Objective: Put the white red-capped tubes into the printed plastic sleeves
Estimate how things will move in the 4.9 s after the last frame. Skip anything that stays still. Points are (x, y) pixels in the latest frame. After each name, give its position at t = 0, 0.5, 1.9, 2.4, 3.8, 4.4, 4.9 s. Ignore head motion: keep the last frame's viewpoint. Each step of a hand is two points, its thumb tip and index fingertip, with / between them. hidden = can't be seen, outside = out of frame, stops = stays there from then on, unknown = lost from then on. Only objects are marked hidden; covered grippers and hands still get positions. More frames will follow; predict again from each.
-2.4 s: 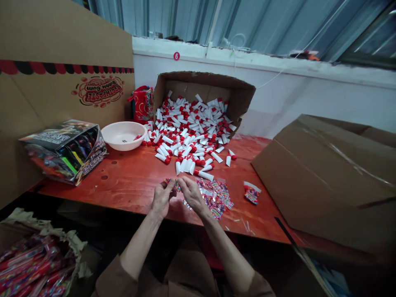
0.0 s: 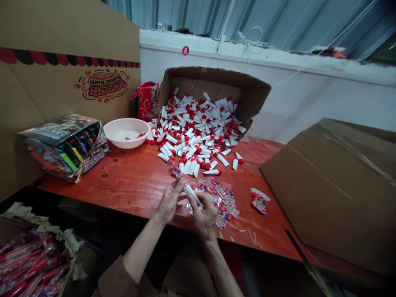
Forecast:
white red-capped tube: (189, 191) (186, 204) (112, 166) stops
printed plastic sleeve: (178, 175) (183, 198) (110, 167) stops
white red-capped tube: (181, 167) (181, 167) (181, 167) (181, 167) (186, 182) stops
printed plastic sleeve: hidden hidden (219, 183) (209, 185) (162, 175) (168, 173) (174, 171)
left hand: (185, 182)/(189, 184) (179, 185)/(184, 182) (193, 190)/(190, 182) (210, 186)/(209, 187) (167, 173)/(168, 175) (172, 172)/(173, 174) (180, 179)/(182, 180)
right hand: (190, 195)/(191, 196) (190, 215)/(187, 208) (223, 186)/(225, 188) (216, 188)/(215, 186) (192, 186)/(189, 182) (188, 194)/(186, 189) (186, 187)/(186, 187)

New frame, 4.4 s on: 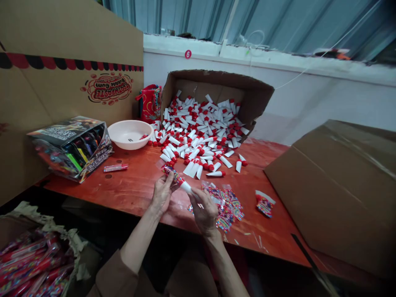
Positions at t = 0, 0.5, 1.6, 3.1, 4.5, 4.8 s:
white red-capped tube: (187, 188) (186, 185) (172, 184) (121, 169) stops
printed plastic sleeve: (172, 174) (177, 173) (173, 186) (120, 169) stops
white red-capped tube: (215, 174) (215, 174) (215, 174) (215, 174) (205, 189) (200, 191)
printed plastic sleeve: hidden hidden hidden (187, 183) (183, 181) (183, 173)
left hand: (175, 174)/(176, 175) (183, 181)/(185, 182) (171, 182)/(173, 183) (187, 185)/(187, 189) (181, 174)/(183, 177) (192, 181)/(195, 183)
right hand: (191, 195)/(189, 191) (189, 188)/(189, 189) (187, 204)/(189, 205) (190, 191)/(190, 195) (207, 194)/(208, 188) (201, 193)/(203, 191)

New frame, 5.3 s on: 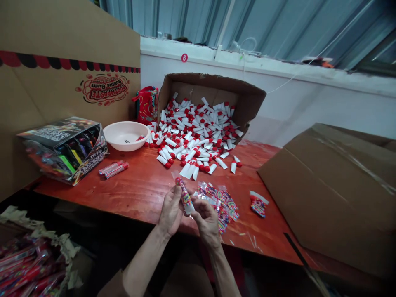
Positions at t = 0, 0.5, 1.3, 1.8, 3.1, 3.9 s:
white red-capped tube: (186, 198) (183, 192) (133, 168) stops
printed plastic sleeve: (184, 195) (184, 196) (131, 168) stops
printed plastic sleeve: hidden hidden (192, 201) (191, 183) (189, 192) (179, 188)
left hand: (180, 185)/(186, 187) (182, 189)/(187, 191) (193, 202)/(188, 194) (191, 190)/(186, 190) (179, 189)/(172, 184) (180, 182)/(180, 185)
right hand: (190, 213)/(193, 206) (186, 206)/(191, 209) (192, 189)/(192, 192) (200, 194)/(198, 192) (186, 190)/(185, 193) (183, 185)/(182, 194)

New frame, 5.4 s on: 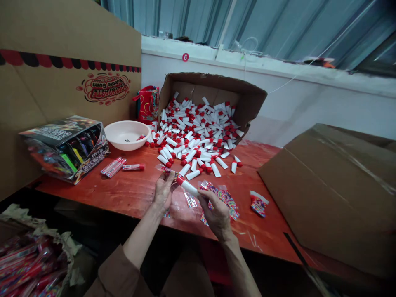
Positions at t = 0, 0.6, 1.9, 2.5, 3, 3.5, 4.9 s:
white red-capped tube: (189, 187) (187, 190) (136, 173) (130, 172) stops
printed plastic sleeve: (170, 173) (172, 175) (134, 174) (128, 172) stops
white red-capped tube: (194, 174) (194, 174) (194, 174) (194, 174) (194, 174) hidden (176, 198)
printed plastic sleeve: hidden hidden (164, 203) (168, 194) (173, 189) (169, 184) (170, 186)
left hand: (175, 172)/(172, 173) (182, 180)/(180, 178) (148, 177)/(142, 170) (169, 193)/(171, 195) (173, 184)/(174, 188) (164, 176)/(164, 181) (171, 183)/(175, 182)
right hand: (200, 197)/(197, 193) (196, 198)/(194, 194) (170, 207)/(174, 206) (174, 200)/(172, 196) (181, 184)/(181, 195) unknown

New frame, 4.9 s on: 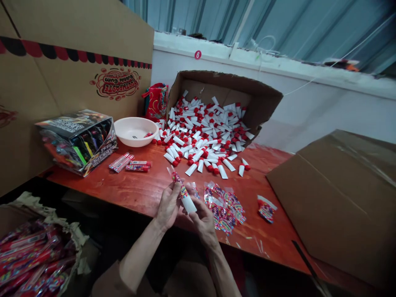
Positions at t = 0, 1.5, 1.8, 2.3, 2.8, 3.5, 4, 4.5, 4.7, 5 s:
white red-capped tube: (185, 197) (137, 173) stops
printed plastic sleeve: (179, 185) (135, 173) stops
white red-capped tube: (192, 168) (192, 168) (192, 168) (198, 166) (203, 186) (205, 192) (203, 205) (199, 203) stops
printed plastic sleeve: (194, 191) (189, 189) (183, 187) (171, 179) (181, 181) stops
left hand: (180, 182)/(184, 181) (187, 184)/(188, 186) (183, 179)/(183, 185) (166, 172)/(167, 175) (174, 173)/(177, 176) (177, 175)/(181, 175) (177, 172)/(177, 174) (177, 174)/(178, 176) (177, 175)/(177, 177) (181, 180)/(180, 181)
right hand: (187, 208)/(186, 199) (191, 192)/(191, 190) (189, 184)/(187, 194) (196, 168)/(192, 166) (198, 187)/(199, 182) (201, 192)/(203, 187) (201, 187)/(196, 192) (188, 188)/(189, 190) stops

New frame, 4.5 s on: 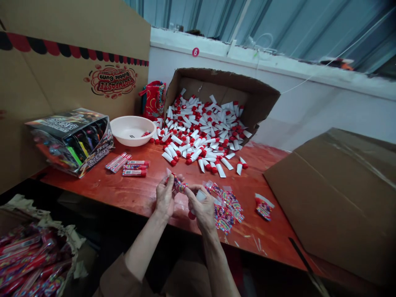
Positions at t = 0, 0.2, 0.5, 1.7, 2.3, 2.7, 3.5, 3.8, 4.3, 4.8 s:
white red-capped tube: (197, 203) (197, 203) (198, 204) (210, 193) (201, 188) (192, 191) (188, 195) (179, 190) (109, 183) (109, 183)
printed plastic sleeve: (177, 184) (178, 185) (179, 184) (181, 189) (181, 186) (175, 179) (190, 198) (181, 193) (111, 186) (111, 186)
printed plastic sleeve: hidden hidden hidden hidden hidden hidden hidden hidden (211, 187) (200, 180)
left hand: (175, 174)/(176, 176) (175, 175)/(175, 177) (179, 180)/(178, 181) (176, 182)/(176, 181) (176, 178)/(177, 180) (183, 182)/(182, 180) (196, 202)/(195, 200) (184, 194)/(182, 193) (175, 182)/(176, 182) (202, 179)/(200, 183)
right hand: (186, 188)/(187, 190) (185, 189)/(187, 191) (187, 189)/(186, 189) (232, 183)/(218, 186) (213, 185)/(203, 184) (196, 194)/(195, 194) (191, 210)/(189, 215) (190, 210)/(188, 214) (214, 179)/(216, 181) (202, 178)/(200, 177)

